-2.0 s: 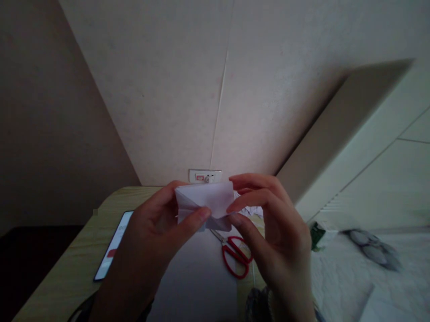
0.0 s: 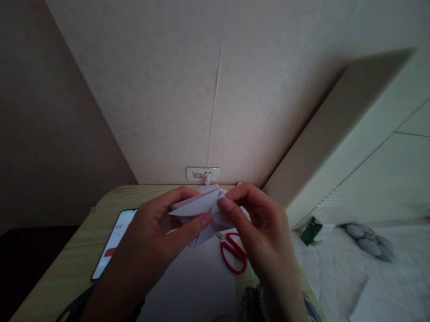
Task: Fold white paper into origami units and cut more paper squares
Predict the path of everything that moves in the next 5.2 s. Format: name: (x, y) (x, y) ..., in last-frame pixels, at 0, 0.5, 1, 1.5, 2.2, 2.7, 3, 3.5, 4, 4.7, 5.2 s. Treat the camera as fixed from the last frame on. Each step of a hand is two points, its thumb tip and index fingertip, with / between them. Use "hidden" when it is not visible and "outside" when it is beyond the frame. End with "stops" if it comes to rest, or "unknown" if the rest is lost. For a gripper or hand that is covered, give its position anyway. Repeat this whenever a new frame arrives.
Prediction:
folded white origami paper: (207, 213) (207, 213) (202, 216) (205, 222) (204, 225) (197, 223) (206, 210) (200, 205) (200, 199) (195, 203) (199, 208)
left hand: (213, 210)/(212, 202) (217, 211)/(211, 206) (211, 214)/(204, 202) (215, 219)/(208, 212) (218, 215)/(205, 189) (206, 216)/(192, 186) (208, 223)/(188, 168) (202, 217)/(184, 164) (204, 206)/(180, 163) (201, 208)/(179, 167) (207, 209)/(189, 174)
right hand: (219, 199)/(223, 213) (219, 198)/(225, 215) (210, 210)/(217, 223) (215, 209)/(221, 220) (222, 201)/(231, 224) (202, 218)/(216, 233) (214, 207)/(229, 228) (216, 205)/(221, 212) (211, 210)/(223, 212) (220, 207)/(235, 185) (222, 205)/(229, 188)

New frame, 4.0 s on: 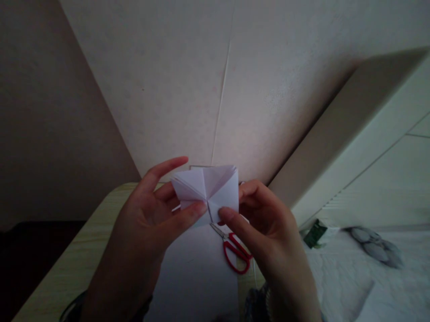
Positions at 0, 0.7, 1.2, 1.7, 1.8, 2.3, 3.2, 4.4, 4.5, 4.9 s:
folded white origami paper: (207, 197) (202, 201) (207, 206) (207, 206) (207, 206) (209, 207) (212, 214) (208, 211) stops
left hand: (211, 205)/(188, 161) (208, 206)/(186, 165) (215, 207)/(197, 172) (212, 210)/(192, 168) (211, 210)/(191, 169) (209, 214)/(193, 167) (219, 206)/(199, 176) (217, 208)/(196, 174) (218, 203)/(197, 173) (218, 211)/(197, 175)
right hand: (218, 208)/(230, 211) (227, 206)/(244, 184) (229, 203)/(237, 186) (225, 211)/(231, 210) (227, 209)/(236, 190) (223, 218)/(234, 220) (234, 223)/(216, 227) (232, 226)/(212, 228) (233, 230)/(212, 229) (229, 236)/(207, 233)

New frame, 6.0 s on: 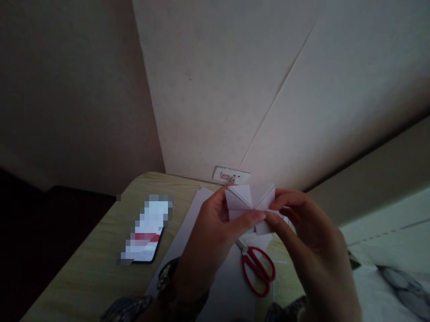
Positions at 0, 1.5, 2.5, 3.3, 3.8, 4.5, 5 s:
folded white origami paper: (251, 209) (242, 206) (261, 222) (267, 242) (271, 244) (274, 246) (273, 242)
left hand: (272, 209)/(257, 189) (257, 215)/(246, 199) (270, 219)/(243, 169) (279, 234)/(263, 238) (278, 232)/(262, 243) (275, 234)/(279, 242) (268, 222)/(269, 239)
right hand: (266, 209)/(270, 210) (257, 210)/(259, 219) (281, 217)/(280, 228) (274, 227)/(286, 246) (283, 227)/(289, 249) (284, 221)/(290, 243) (286, 217)/(292, 241)

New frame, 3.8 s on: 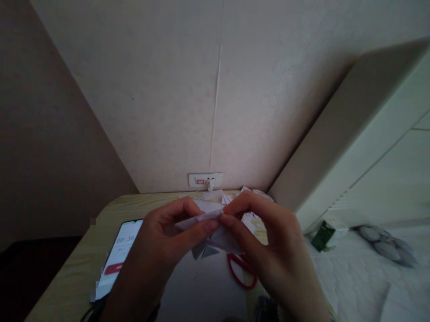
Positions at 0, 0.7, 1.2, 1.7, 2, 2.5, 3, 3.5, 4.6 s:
folded white origami paper: (211, 231) (215, 232) (215, 229) (217, 227) (216, 230) (218, 220) (218, 223) (212, 228) (208, 211)
left hand: (219, 219)/(205, 232) (219, 221)/(219, 227) (211, 212)/(214, 227) (213, 212)/(217, 223) (209, 211)/(210, 223) (219, 212)/(214, 219) (223, 221)/(212, 228) (220, 225)/(216, 237) (211, 213)/(196, 190)
right hand: (222, 213)/(224, 231) (225, 207)/(226, 225) (224, 204)/(229, 223) (226, 204)/(233, 227) (225, 210)/(232, 232) (229, 211)/(231, 213) (228, 211)/(240, 231) (218, 221)/(224, 223) (217, 220)/(229, 234)

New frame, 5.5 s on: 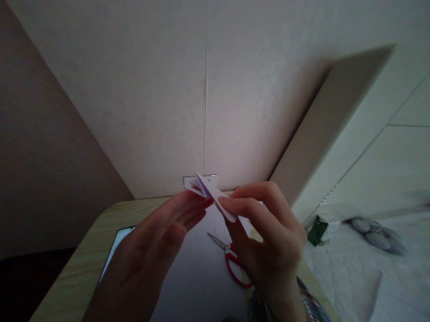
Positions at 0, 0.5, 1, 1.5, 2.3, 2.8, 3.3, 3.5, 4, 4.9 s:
folded white origami paper: (215, 196) (186, 200) (193, 217) (201, 230) (175, 249) (175, 251) (179, 247) (175, 246) (177, 244) (190, 219)
left hand: (183, 210)/(192, 193) (174, 192)/(180, 184) (182, 196)/(188, 194) (197, 207)/(203, 208) (163, 209)/(170, 236) (168, 206)/(170, 237) (176, 204)/(191, 220) (171, 206)/(179, 225) (170, 203)/(183, 226) (197, 214)/(197, 207)
right hand: (229, 202)/(220, 215) (188, 231)/(180, 210) (219, 207)/(211, 195) (217, 209)/(222, 216) (191, 241)/(176, 236) (191, 241)/(173, 255) (196, 233)/(176, 244) (183, 265)/(171, 243) (190, 228)/(196, 228) (200, 220)/(221, 233)

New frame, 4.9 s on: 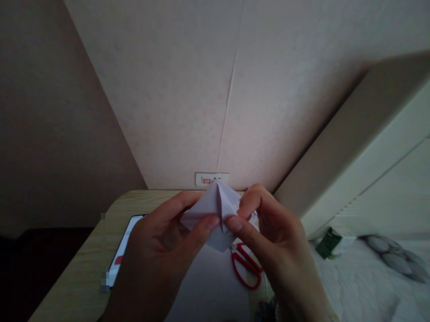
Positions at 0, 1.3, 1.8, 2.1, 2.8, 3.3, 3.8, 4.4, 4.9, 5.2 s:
folded white origami paper: (215, 213) (226, 224) (226, 228) (228, 229) (226, 227) (216, 220) (209, 216) (221, 220) (211, 212) (207, 201)
left hand: (223, 208)/(222, 202) (233, 230)/(239, 222) (233, 228)/(233, 232) (233, 231)/(238, 224) (231, 229)/(231, 222) (222, 214)/(219, 224) (215, 208)/(215, 212) (226, 224)/(214, 202) (212, 216)/(196, 183) (218, 213)/(194, 176)
right hand: (225, 215)/(244, 231) (237, 210)/(248, 227) (236, 207)/(247, 226) (241, 206)/(255, 232) (243, 201)/(246, 222) (228, 212)/(240, 233) (223, 214)/(233, 233) (242, 210)/(246, 230) (234, 220)/(242, 247) (226, 211)/(222, 233)

